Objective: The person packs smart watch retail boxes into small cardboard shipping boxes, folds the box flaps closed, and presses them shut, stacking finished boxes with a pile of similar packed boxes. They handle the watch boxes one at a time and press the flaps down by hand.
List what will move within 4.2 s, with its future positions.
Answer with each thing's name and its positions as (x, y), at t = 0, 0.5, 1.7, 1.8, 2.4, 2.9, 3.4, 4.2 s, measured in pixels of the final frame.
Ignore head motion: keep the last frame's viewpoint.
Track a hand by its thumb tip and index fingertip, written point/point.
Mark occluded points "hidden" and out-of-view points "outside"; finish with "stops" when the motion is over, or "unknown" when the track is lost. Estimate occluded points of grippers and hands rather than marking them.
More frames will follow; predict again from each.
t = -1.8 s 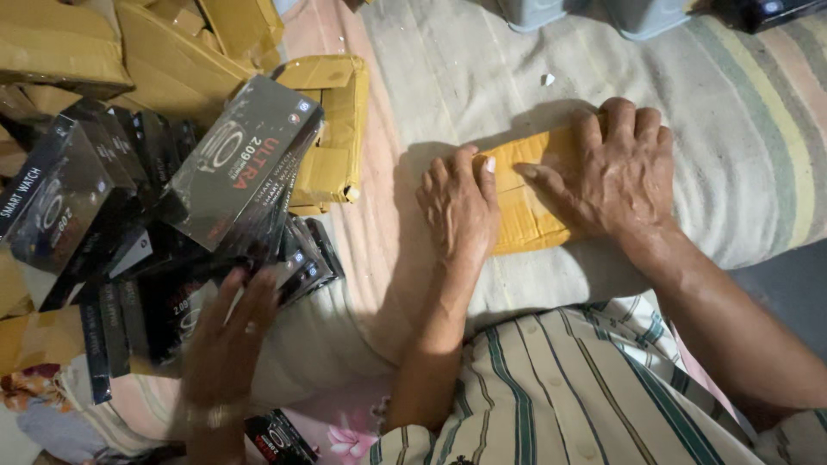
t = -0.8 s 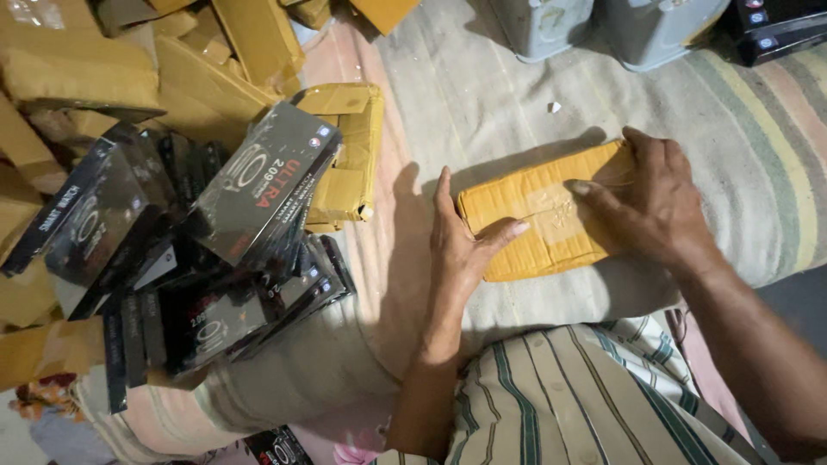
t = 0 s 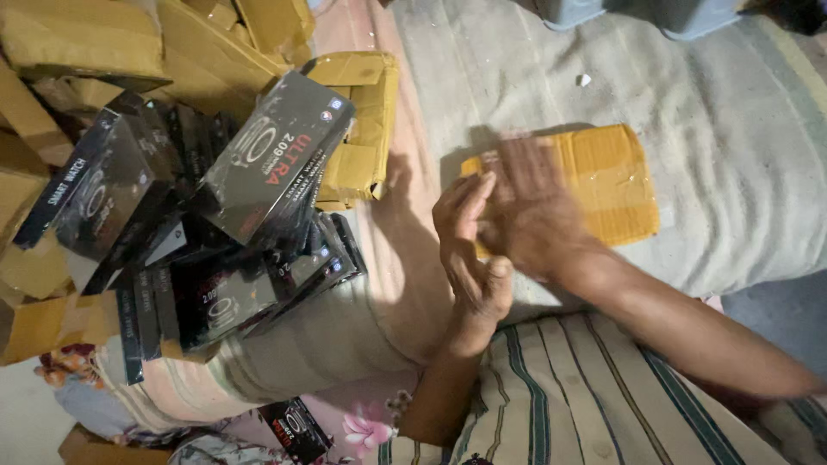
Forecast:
orange-yellow taped cardboard box: (569, 189) (562, 191) (542, 186) (538, 188) (536, 186) (543, 196) (541, 222) hidden
left hand: (500, 260)/(484, 177) (526, 173)/(509, 149) (517, 261)/(499, 185) (503, 265)/(486, 193) (490, 258)/(470, 197) (510, 156)/(499, 154) (471, 224)/(453, 208) (492, 189)/(493, 181)
right hand: (485, 231)/(491, 163) (578, 150)/(613, 85) (552, 250)/(542, 164) (578, 236)/(581, 150) (590, 236)/(607, 149) (526, 184)/(528, 139) (601, 236)/(638, 172) (379, 444)/(333, 411)

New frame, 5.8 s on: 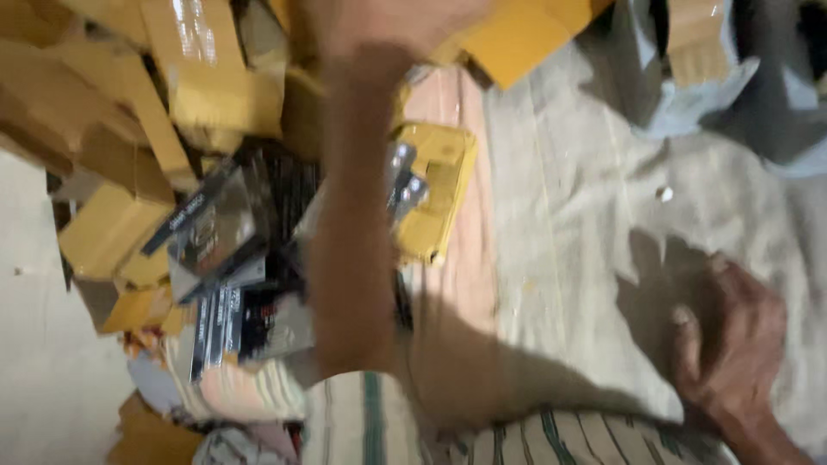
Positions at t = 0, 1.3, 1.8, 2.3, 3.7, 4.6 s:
yellow cardboard box with torn corner: hidden (601, 268) (604, 316) (606, 306) (601, 336) (593, 391)
black Ultra smart watch box: (321, 340) (321, 340) (321, 340) (321, 340) (613, 340) (539, 437)
right hand: (679, 311)/(720, 258) (668, 229)/(694, 225) (639, 245)/(672, 240) (680, 289)/(733, 205) (747, 240)/(733, 219) (598, 333)/(574, 288)

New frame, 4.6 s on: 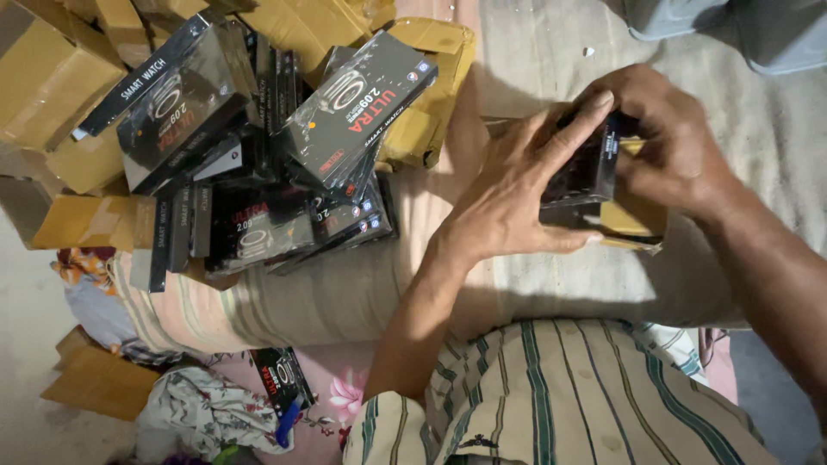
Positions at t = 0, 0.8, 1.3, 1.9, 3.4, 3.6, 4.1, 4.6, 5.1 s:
yellow cardboard box with torn corner: (601, 200) (595, 198) (570, 206) (573, 186) (590, 175) (597, 181) (588, 188) (590, 176) (593, 181)
black Ultra smart watch box: (588, 158) (596, 200) (594, 201) (572, 185) hidden hidden hidden hidden hidden
left hand: (582, 235)/(597, 103) (577, 246)/(595, 179) (612, 268)/(593, 201) (585, 213)/(582, 140) (539, 154)/(497, 113) (550, 123)/(541, 103) (581, 140)/(571, 102) (610, 159)/(585, 125) (667, 21)/outside
right hand: (605, 157)/(592, 103) (699, 186)/(753, 107) (692, 213)/(684, 207) (645, 260)/(626, 222) (621, 241)/(670, 160) (620, 271)/(683, 186) (599, 290)/(644, 214) (670, 216)/(688, 163) outside

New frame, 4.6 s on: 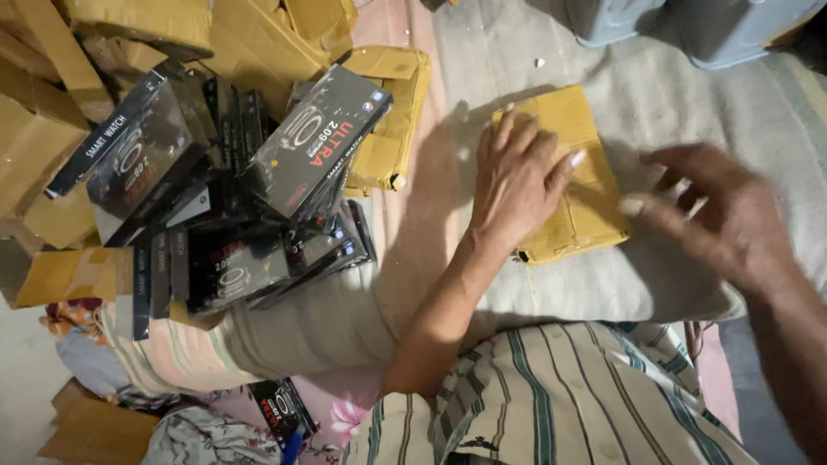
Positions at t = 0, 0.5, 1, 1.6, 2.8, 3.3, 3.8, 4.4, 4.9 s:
strip of brown tape: hidden outside outside outside (556, 154) (558, 161) (537, 164) stops
left hand: (576, 156)/(549, 126) (616, 18)/outside (605, 1)/outside outside/(629, 2) (544, 159)/(536, 160) (532, 171)/(497, 158) (558, 237)/(498, 182) (519, 239)/(489, 186) (487, 162)/(476, 133)
right hand: (638, 207)/(649, 154) outside outside outside (566, 159)/(601, 131) (592, 163)/(634, 127) (532, 222)/(550, 148) (517, 254)/(539, 184) (573, 304)/(597, 275)

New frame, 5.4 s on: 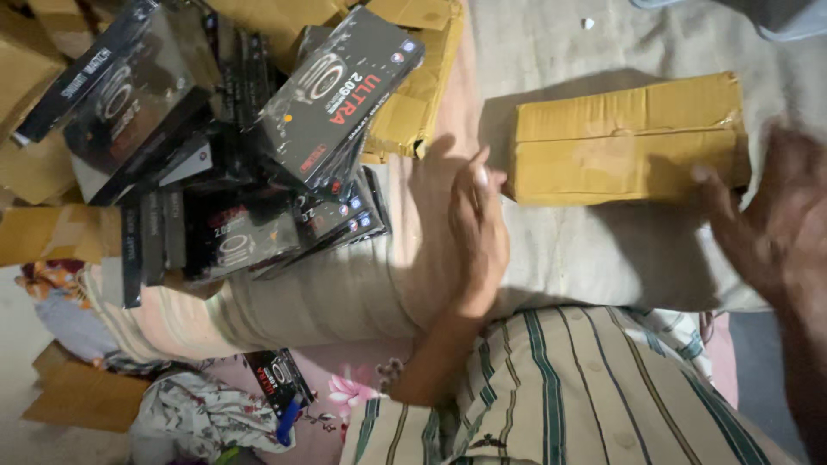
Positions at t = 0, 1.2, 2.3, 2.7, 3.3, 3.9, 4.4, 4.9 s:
yellow cardboard box with torn corner: (629, 139) (618, 144) (608, 176) (624, 194) (618, 141) (608, 152) (606, 160) (605, 153)
strip of brown tape: (607, 156) (599, 156) (594, 190) (610, 228) hidden hidden hidden hidden
left hand: (476, 170)/(483, 153) (518, 146)/(518, 101) (573, 190)/(546, 126) (571, 212)/(551, 156) (629, 109)/(605, 73) (567, 95)/(554, 92) (570, 154)/(564, 104) (555, 218)/(559, 148)
right hand: (697, 179)/(738, 145) (698, 127)/(710, 68) (580, 152)/(607, 127) (641, 200)/(659, 124) (562, 139)/(578, 87) (574, 133)/(590, 109) (577, 169)/(592, 112) (599, 212)/(602, 145)

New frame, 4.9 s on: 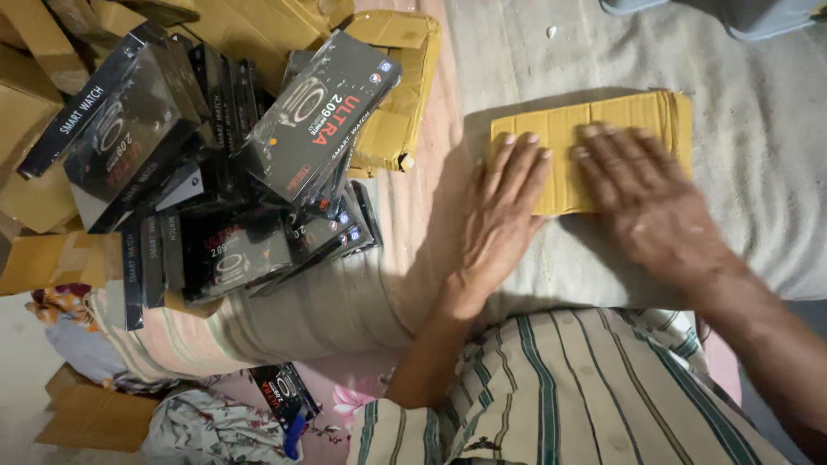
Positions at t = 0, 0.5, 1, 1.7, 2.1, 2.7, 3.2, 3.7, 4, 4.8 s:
yellow cardboard box with torn corner: (591, 152) (589, 153) (597, 135) (610, 166) (596, 182) (596, 194) (575, 208) (306, 390) hidden hidden
left hand: (544, 219)/(542, 150) (564, 216)/(536, 152) (493, 114)/(476, 97) (508, 147)/(517, 147) (526, 197)/(535, 186) (511, 185)/(503, 152) (477, 203)/(469, 163) (543, 189)/(552, 177) (527, 178)/(531, 165) (447, 113)/(412, 66)
right hand: (585, 211)/(583, 145) (582, 227)/(602, 147) (663, 107)/(719, 44) (733, 130)/(684, 123) (693, 169)/(631, 142) (521, 215)/(525, 143) (627, 205)/(669, 147) (372, 355)/(355, 323) (419, 409)/(382, 369) (565, 232)/(556, 210)

